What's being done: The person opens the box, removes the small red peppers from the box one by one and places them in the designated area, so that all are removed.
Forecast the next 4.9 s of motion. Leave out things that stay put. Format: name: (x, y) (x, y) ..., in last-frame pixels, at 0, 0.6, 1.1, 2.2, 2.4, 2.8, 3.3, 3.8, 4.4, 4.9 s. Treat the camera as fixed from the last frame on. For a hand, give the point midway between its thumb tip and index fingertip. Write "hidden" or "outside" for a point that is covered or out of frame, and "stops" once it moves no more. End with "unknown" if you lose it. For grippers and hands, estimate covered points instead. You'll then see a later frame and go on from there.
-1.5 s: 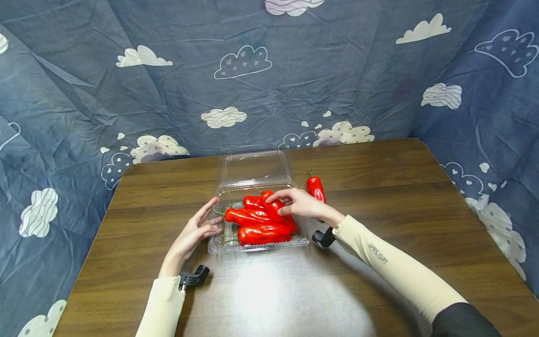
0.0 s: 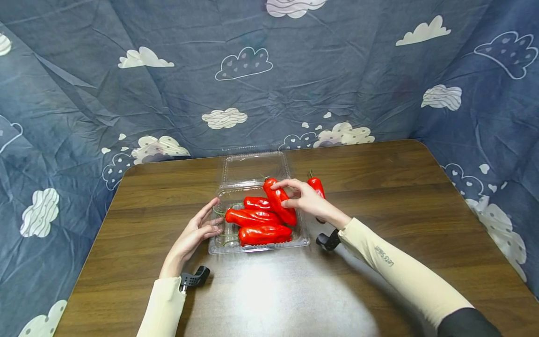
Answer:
red pepper: (280, 201) (289, 194) (300, 193) (320, 193) (322, 192) (328, 190) (333, 191) (335, 192) (333, 196) (331, 197)
right hand: (285, 196) (295, 187) (304, 184) (325, 183) (327, 183) (332, 181) (337, 181) (340, 183) (339, 187) (336, 188)

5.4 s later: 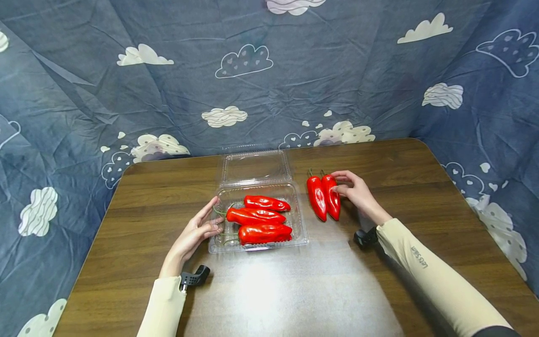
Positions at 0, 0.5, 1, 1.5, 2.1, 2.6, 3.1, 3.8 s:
right hand: (340, 181) (337, 177) (326, 179) (312, 183) (300, 188) (282, 203) (275, 218) (271, 229)

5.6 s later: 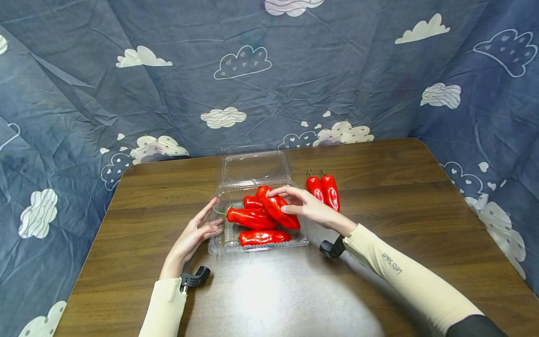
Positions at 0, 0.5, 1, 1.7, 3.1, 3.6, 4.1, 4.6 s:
red pepper: (277, 207) (285, 203) (294, 200) (308, 198) (337, 192) (344, 191) (348, 191) (350, 193)
right hand: (282, 202) (289, 197) (299, 193) (312, 190) (341, 183) (349, 181) (354, 181) (354, 183)

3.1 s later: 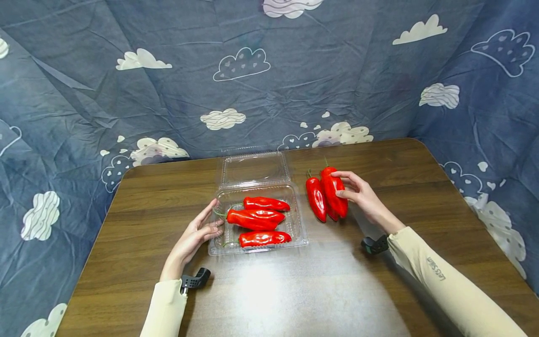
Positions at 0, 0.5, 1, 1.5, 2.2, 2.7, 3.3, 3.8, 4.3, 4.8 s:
red pepper: (335, 192) (341, 191) (345, 191) (347, 194) (343, 195) stops
right hand: (340, 183) (348, 181) (353, 181) (354, 183) (350, 185) (351, 183) (354, 177) (342, 176) (327, 181) (313, 186)

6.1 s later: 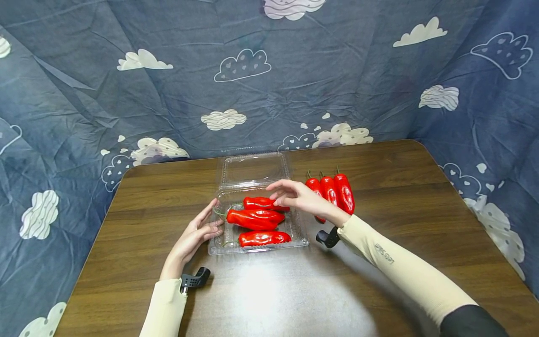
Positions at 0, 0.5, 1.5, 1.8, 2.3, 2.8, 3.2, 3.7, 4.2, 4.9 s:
red pepper with long curved stem: (252, 220) (252, 220) (250, 221) (250, 221) (251, 222) (254, 219) (256, 214) (264, 207) (269, 203) (283, 198)
right hand: (280, 196) (268, 204) (254, 223) (254, 224) (256, 225) (260, 219) (263, 213) (271, 204) (277, 199) (290, 192)

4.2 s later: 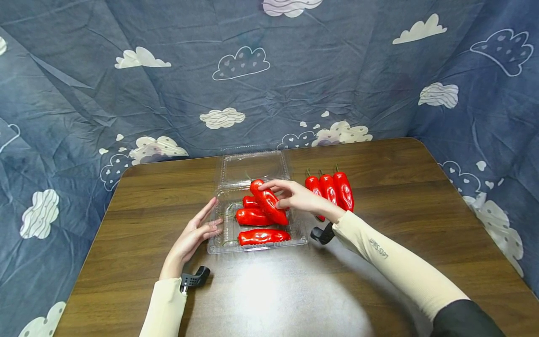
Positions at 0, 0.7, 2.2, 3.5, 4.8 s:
red pepper with long curved stem: (269, 201) (282, 196) (311, 190) (339, 186) (359, 187)
right hand: (276, 197) (289, 191) (317, 183) (345, 179) (364, 178)

